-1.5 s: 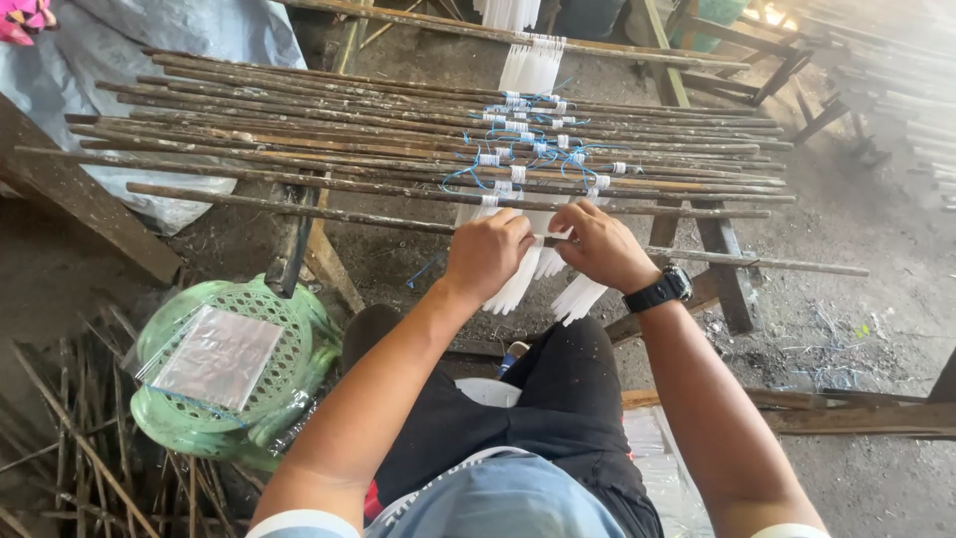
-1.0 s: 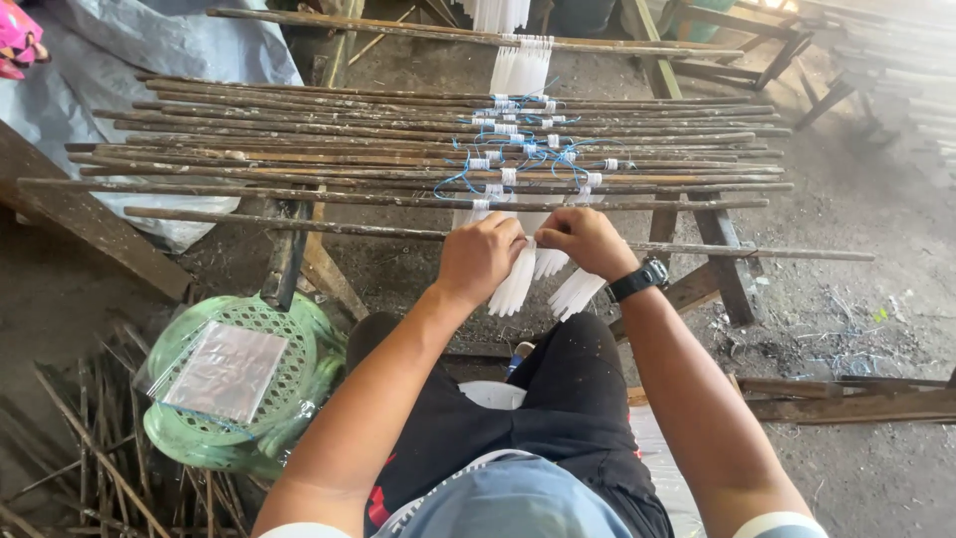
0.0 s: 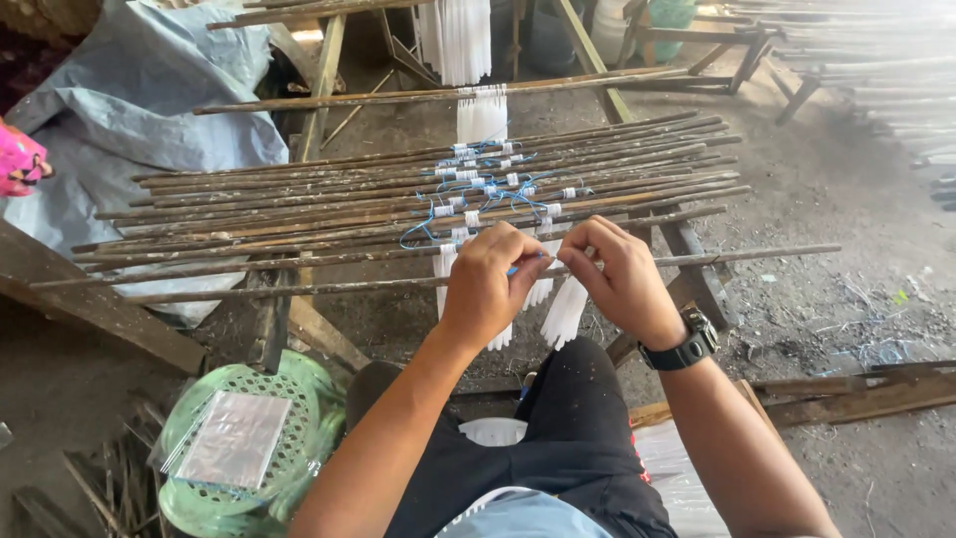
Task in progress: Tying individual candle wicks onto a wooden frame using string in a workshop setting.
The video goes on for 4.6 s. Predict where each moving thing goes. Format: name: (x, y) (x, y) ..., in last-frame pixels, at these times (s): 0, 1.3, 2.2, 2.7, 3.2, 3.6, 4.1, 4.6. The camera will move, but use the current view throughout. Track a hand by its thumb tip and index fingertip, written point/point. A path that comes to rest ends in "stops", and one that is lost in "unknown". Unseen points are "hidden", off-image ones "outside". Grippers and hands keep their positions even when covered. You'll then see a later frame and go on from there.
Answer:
piece of blue string: (523, 266) (504, 267) (522, 251) (508, 274) (508, 281) (519, 281) (521, 271) (518, 269)
left hand: (547, 256)/(540, 258) (502, 255)/(499, 245) (521, 250)/(521, 253) (545, 259)/(542, 259) (545, 269)/(544, 267) (553, 270)/(548, 270) (516, 258)/(515, 264) (516, 260)/(510, 268)
right hand: (559, 252)/(568, 259) (513, 251)/(518, 258) (530, 246)/(530, 244) (538, 247)/(548, 255) (550, 258)/(561, 263) (554, 262)/(573, 267) (529, 273)/(526, 261) (514, 273)/(519, 277)

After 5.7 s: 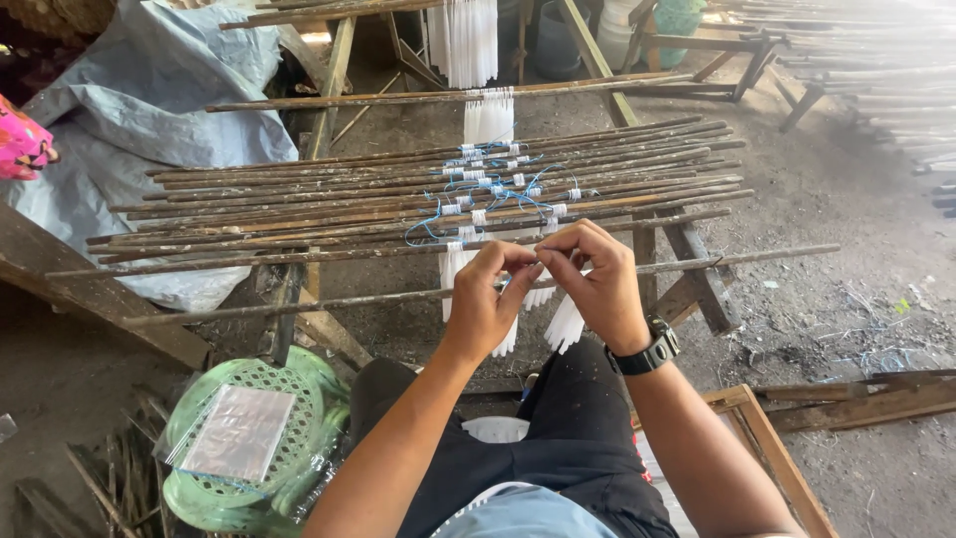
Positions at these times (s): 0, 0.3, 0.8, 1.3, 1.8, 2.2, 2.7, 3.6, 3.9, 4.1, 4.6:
long wooden rod: (484, 288) (476, 300) (476, 298) (469, 299) (467, 299) (471, 294) stops
bundle of white candles: (506, 335) (503, 359) (495, 322) (498, 328) (551, 326) (556, 318) (539, 304) (540, 306) (542, 303) (543, 306) (514, 291)
piece of blue string: (515, 275) (537, 269) (513, 294) (530, 313) (560, 311) (570, 316) (556, 307) (563, 293) (559, 294) (556, 300) (542, 321)
left hand: (544, 268)/(534, 262) (549, 270)/(541, 264) (515, 302)/(513, 307) (521, 323)/(518, 330) (555, 302)/(550, 296) (562, 296)/(562, 301) (539, 275)/(543, 290) (543, 281)/(544, 291) (539, 283)/(544, 286) (540, 292)/(542, 286) (536, 307)/(536, 307)
right hand: (538, 248)/(541, 251) (542, 256)/(551, 263) (535, 305)/(540, 315) (531, 330)/(540, 328) (563, 313)/(564, 321) (572, 302)/(569, 312) (548, 280)/(551, 279) (554, 278)/(550, 285) (553, 277)/(553, 280) (553, 280)/(551, 285) (550, 320)/(553, 317)

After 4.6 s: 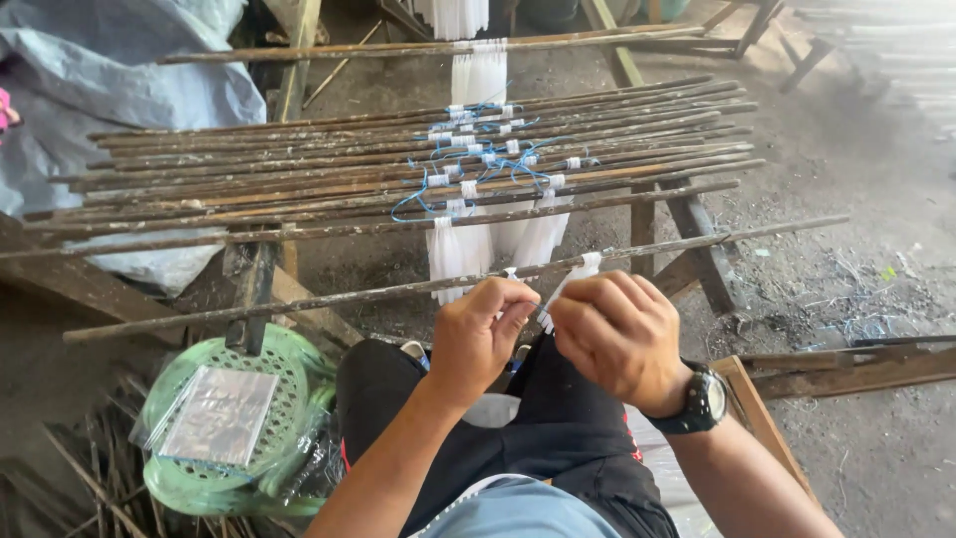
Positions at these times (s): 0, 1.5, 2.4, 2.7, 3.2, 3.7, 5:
long wooden rod: (463, 281) (453, 285) (464, 282) (461, 282) (462, 252) (468, 252) (475, 248)
bundle of white candles: (509, 284) (511, 325) (511, 311) (511, 311) (490, 285) (496, 296) (496, 283)
piece of blue string: (538, 308) (487, 296) (499, 253) (482, 256) (457, 224) (483, 245) (483, 245)
left hand: (533, 300)/(534, 301) (517, 291)/(509, 286) (462, 271)/(458, 275) (439, 238)/(432, 238) (432, 214)/(425, 214) (329, 312)/(329, 309) (226, 471)/(211, 493)
right hand: (550, 319)/(553, 314) (512, 294)/(524, 292) (529, 252)/(533, 245) (544, 271)/(550, 254) (534, 251)/(538, 237) (590, 255)/(591, 237) unknown

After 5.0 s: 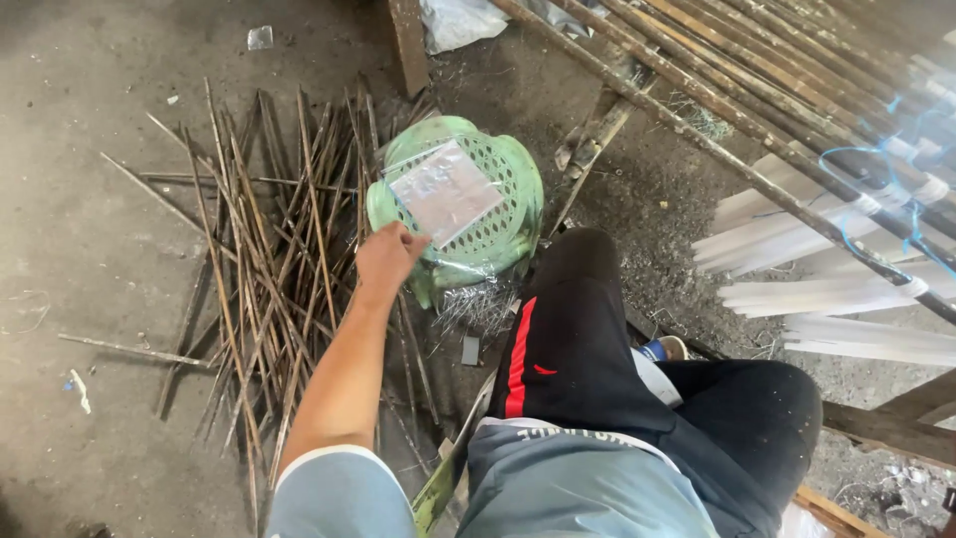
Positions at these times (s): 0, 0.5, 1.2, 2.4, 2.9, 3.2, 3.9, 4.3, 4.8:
long wooden rod: (754, 176) (754, 176) (754, 176) (754, 176) (754, 176) (754, 176) (754, 176) (754, 176) (783, 247)
piece of blue string: hidden hidden (650, 328) (881, 386) outside outside outside (923, 373) outside
left hand: (429, 243)/(408, 248) (426, 251)/(418, 254) (641, 334)/(636, 337) (739, 282)/(739, 271) outside/(948, 499) outside/(924, 505) outside outside outside

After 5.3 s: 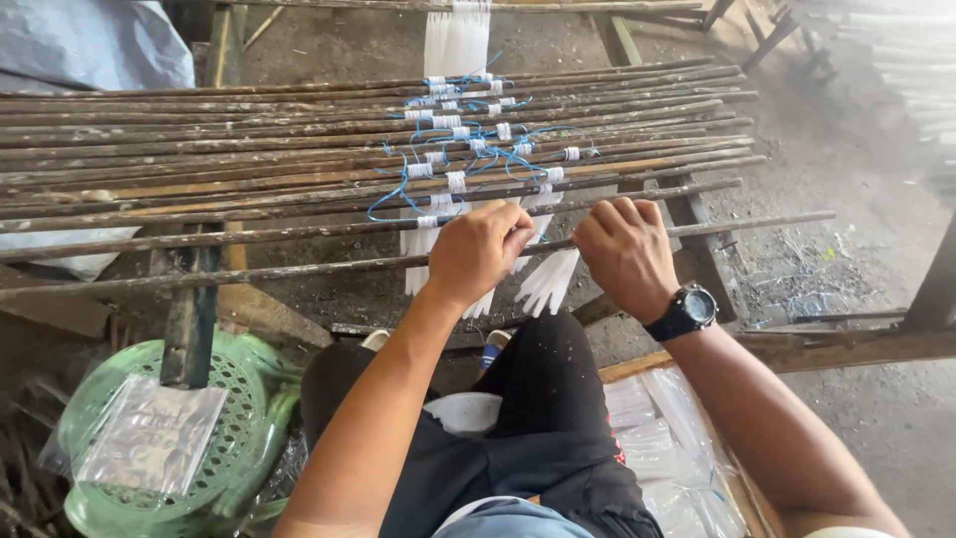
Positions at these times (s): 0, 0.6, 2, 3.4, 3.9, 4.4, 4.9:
long wooden rod: (426, 260) (451, 254) (479, 268) stops
bundle of white candles: (550, 279) (551, 279) (567, 273) (611, 304) stops
piece of blue string: (533, 239) hidden hidden (632, 243) (664, 214) (642, 219) (645, 230)
left hand: (530, 233)/(522, 235) (565, 236)/(553, 236) (578, 237)/(567, 242) (629, 231)/(612, 227) (659, 231)/(644, 228) (637, 212)/(618, 191) (659, 214)/(642, 218)
right hand: (573, 232)/(592, 242) (583, 230)/(601, 236) (598, 231)/(595, 238) (674, 217)/(684, 224) (686, 211)/(690, 200) (628, 234)/(626, 234) (640, 235)/(638, 236)

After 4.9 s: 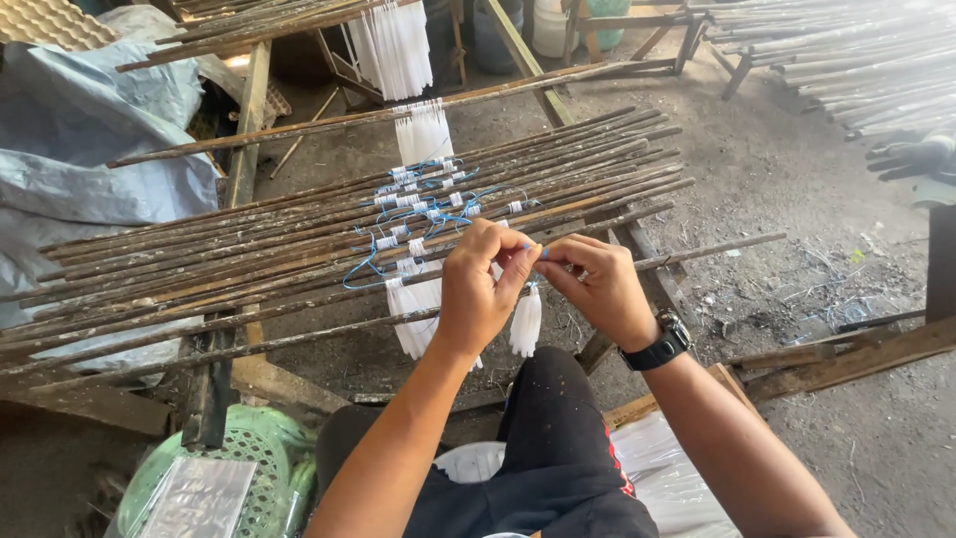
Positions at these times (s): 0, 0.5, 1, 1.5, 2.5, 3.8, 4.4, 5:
bundle of white candles: (526, 321) (526, 321) (526, 348) (523, 332) (518, 308) (528, 288) hidden hidden
piece of blue string: (538, 259) (546, 258) (546, 278) (559, 276) (554, 299) (587, 297) (570, 298) (558, 291)
left hand: (538, 244)/(529, 249) (545, 255)/(543, 260) (586, 260)/(584, 264) (593, 263)/(592, 265) (576, 341)/(572, 346) (578, 295)/(577, 297) (561, 291)/(564, 309) (551, 282)/(556, 294)
right hand: (540, 264)/(540, 265) (555, 253)/(552, 254) (590, 255)/(607, 257) (589, 258)/(608, 261) (594, 315)/(585, 321) (598, 298)/(596, 308) (575, 288)/(576, 294) (565, 290)/(564, 286)

